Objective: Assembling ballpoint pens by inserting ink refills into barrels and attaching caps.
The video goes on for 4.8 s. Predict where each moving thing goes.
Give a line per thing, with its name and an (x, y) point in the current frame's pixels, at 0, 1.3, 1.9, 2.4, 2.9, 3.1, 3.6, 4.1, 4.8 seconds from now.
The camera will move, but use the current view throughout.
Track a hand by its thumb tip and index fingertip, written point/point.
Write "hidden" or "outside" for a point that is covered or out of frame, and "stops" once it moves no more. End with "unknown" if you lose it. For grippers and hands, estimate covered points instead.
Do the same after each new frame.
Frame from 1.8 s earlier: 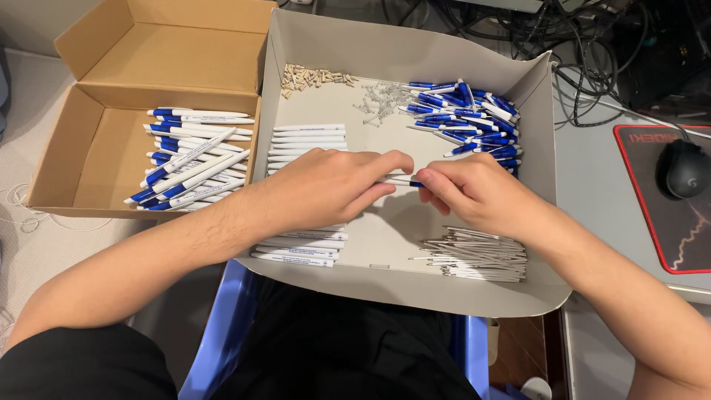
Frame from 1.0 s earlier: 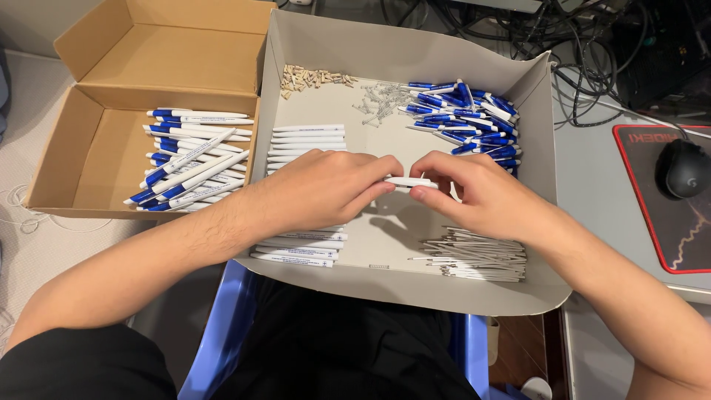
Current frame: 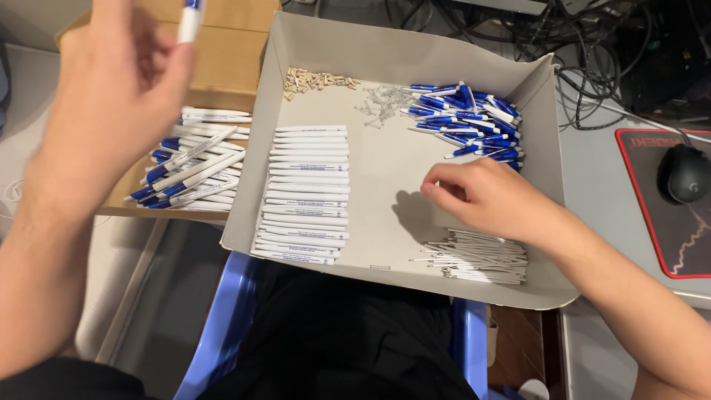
assembled blue and white pen: (185, 39) hidden hidden hidden hidden hidden hidden hidden (189, 166)
thin white ink refill: hidden hidden (463, 214) (463, 213) (463, 209) (465, 206) (465, 205) (471, 170) (443, 183)
small metal spring: hidden hidden hidden hidden hidden hidden hidden (411, 128) (407, 182)
left hand: (181, 47)/(153, 34) (343, 101)/(343, 115) (352, 113)/(357, 120) (357, 119)/(364, 122) (365, 110)/(369, 121) (372, 113)/(379, 123) (381, 113)/(381, 124) (399, 129)/(396, 139) (399, 179)/(389, 179)
right hand: (428, 189)/(427, 201) (479, 227)/(480, 238) (463, 216)/(467, 217) (456, 213)/(456, 209) (452, 205)/(455, 206) (452, 202)/(454, 202) (450, 201)/(452, 201) (454, 159)/(449, 161) (429, 185)/(425, 182)

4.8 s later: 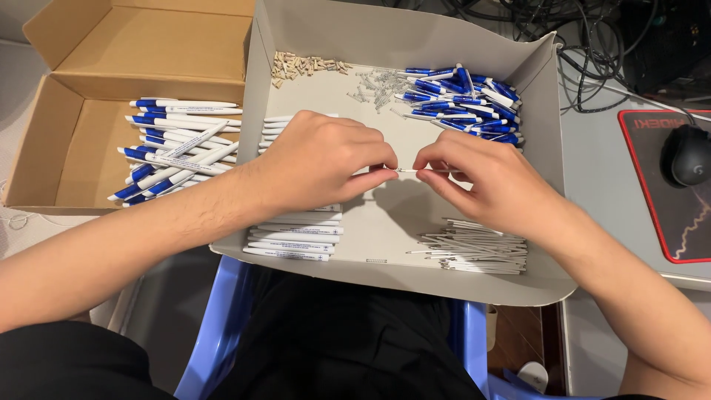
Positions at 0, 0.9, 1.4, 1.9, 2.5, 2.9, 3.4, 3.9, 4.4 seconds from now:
thin white ink refill: (438, 171) (448, 170) (450, 172) (448, 173) (454, 161) (446, 160) (418, 165) hidden hidden
small metal spring: (400, 171) (416, 165) (418, 168) (415, 172) (423, 157) (417, 160) hidden hidden hidden
white pen barrel: (280, 119) (280, 119) (280, 119) (313, 114) (371, 154) (360, 163) (367, 171) (367, 159) (356, 122)
left hand: (392, 168)/(381, 169) (371, 101)/(366, 89) (301, 94)/(311, 96) (300, 101)/(312, 114) (375, 160)/(376, 154) (365, 166)/(370, 162) (373, 174)/(378, 169) (379, 166)/(382, 158) (372, 129)/(399, 99)
right hand: (423, 174)/(420, 171) (431, 170)/(436, 173) (434, 175)/(437, 175) (433, 181)/(437, 182) (439, 162)/(437, 166) (436, 165)/(431, 166) (440, 173)/(409, 150) (458, 123)/(445, 83) (462, 143)/(456, 136)

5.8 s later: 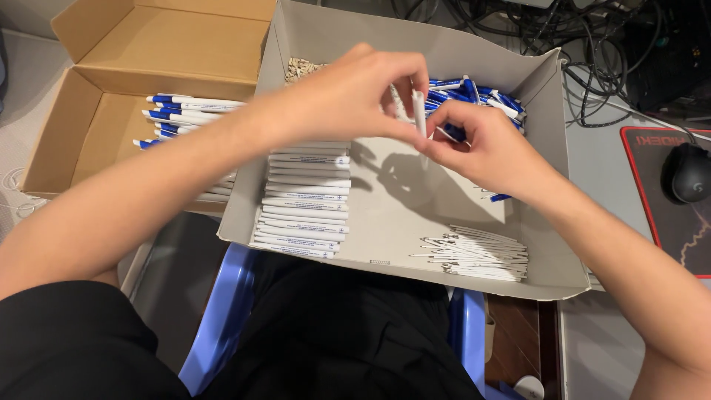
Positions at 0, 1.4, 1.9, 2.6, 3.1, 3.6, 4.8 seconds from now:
white pen barrel: (421, 124) (416, 132) (414, 130) (422, 145) (420, 152) (417, 148) (380, 152)
blue pen cap with white clip: (453, 133) (445, 136) (445, 135) (444, 139) (445, 139) (448, 136) (468, 122)
right hand: (420, 144)/(430, 146) (420, 148)/(423, 142) (418, 147)/(423, 140) (418, 150)/(418, 143) (416, 150)/(423, 149) (428, 146)/(426, 144) (475, 112)/(457, 130)

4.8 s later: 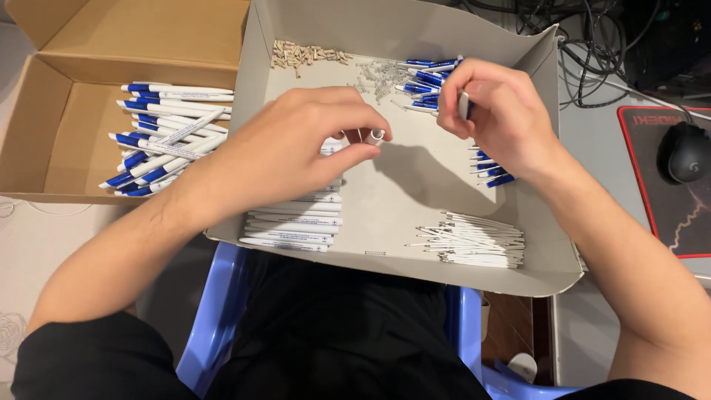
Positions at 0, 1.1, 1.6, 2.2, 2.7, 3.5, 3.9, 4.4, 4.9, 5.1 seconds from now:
white pen barrel: (371, 140) (373, 150) (374, 159) (372, 162) (369, 154) (428, 103) (417, 92) (414, 96) (408, 137) (399, 158)
blue pen cap with white clip: (463, 106) (463, 117) (470, 121) (453, 128) (468, 128) (486, 124) (477, 123) (463, 115) (469, 104) (476, 119)
left hand: (377, 148)/(384, 146) (381, 158)/(404, 138) (382, 166)/(405, 147) (382, 166)/(403, 148) (381, 160)/(399, 145) (480, 118)/(475, 119) (472, 119)/(472, 128) (450, 116)/(455, 119) (440, 133)/(452, 138) (395, 151)/(457, 133)
right hand: (471, 95)/(453, 114) (465, 105)/(439, 106) (467, 109)/(449, 98) (450, 99)/(440, 109) (460, 113)/(451, 105) (482, 113)/(455, 84) (475, 103)/(452, 64) (455, 134)/(447, 73) (466, 109)/(453, 72) (463, 140)/(453, 83)

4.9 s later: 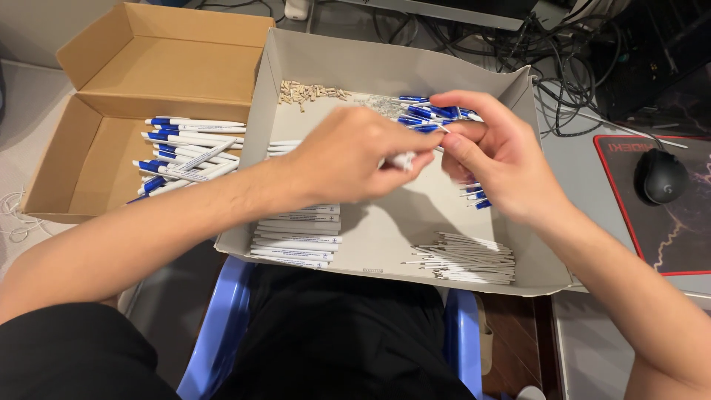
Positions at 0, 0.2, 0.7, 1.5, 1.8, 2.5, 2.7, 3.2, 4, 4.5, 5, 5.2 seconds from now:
white pen barrel: (397, 160) (389, 179) (364, 149) (360, 164) (361, 171) (363, 180) (363, 177) (357, 174) (361, 180) stops
blue pen cap with white clip: (447, 132) (454, 144) (426, 151) (418, 166) (416, 172) (411, 182) (410, 180) (405, 174) (411, 180) (409, 182) stops
left hand: (423, 156)/(434, 161) (386, 173)/(439, 156) (380, 155)/(394, 146) (381, 171)/(385, 151) (381, 178)/(386, 161) (388, 188)/(386, 186) (389, 183)/(384, 185) (380, 180)/(385, 168) (388, 188)/(394, 182) (388, 183)/(395, 182) (385, 193)/(394, 175) (387, 191)/(396, 180)
right hand: (445, 136)/(433, 107) (444, 163)/(433, 116) (426, 163)/(423, 144) (413, 169)/(403, 152) (409, 177)/(399, 165) (412, 174)/(413, 202) (409, 174)/(404, 197) (418, 176)/(409, 176) (409, 185)/(405, 194) (409, 189)/(401, 188) (413, 186)/(409, 202) (410, 176)/(425, 214)

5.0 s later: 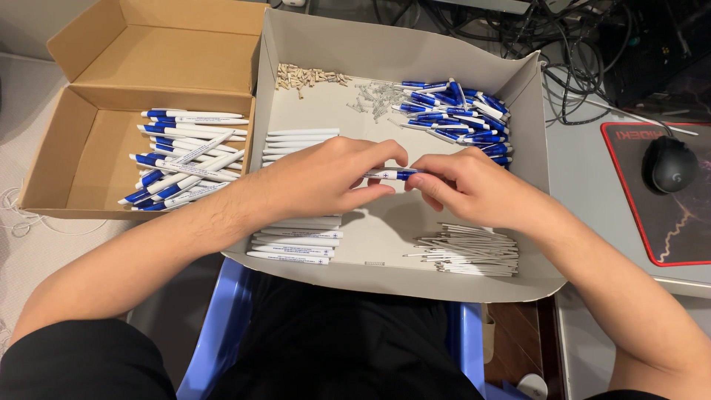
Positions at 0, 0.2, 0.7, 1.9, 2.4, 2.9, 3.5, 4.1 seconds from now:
left hand: (388, 186)/(398, 168) (390, 184)/(400, 172) (386, 176)/(386, 176) (393, 180)/(405, 171) (391, 181)/(402, 164) (390, 180)/(397, 175) stops
right hand: (416, 178)/(413, 194) (414, 168)/(429, 207) (419, 178)/(412, 167) (415, 163)/(421, 200) (416, 168)/(420, 192) (416, 176)/(413, 176) (417, 183)/(411, 175) (416, 178)/(408, 180)

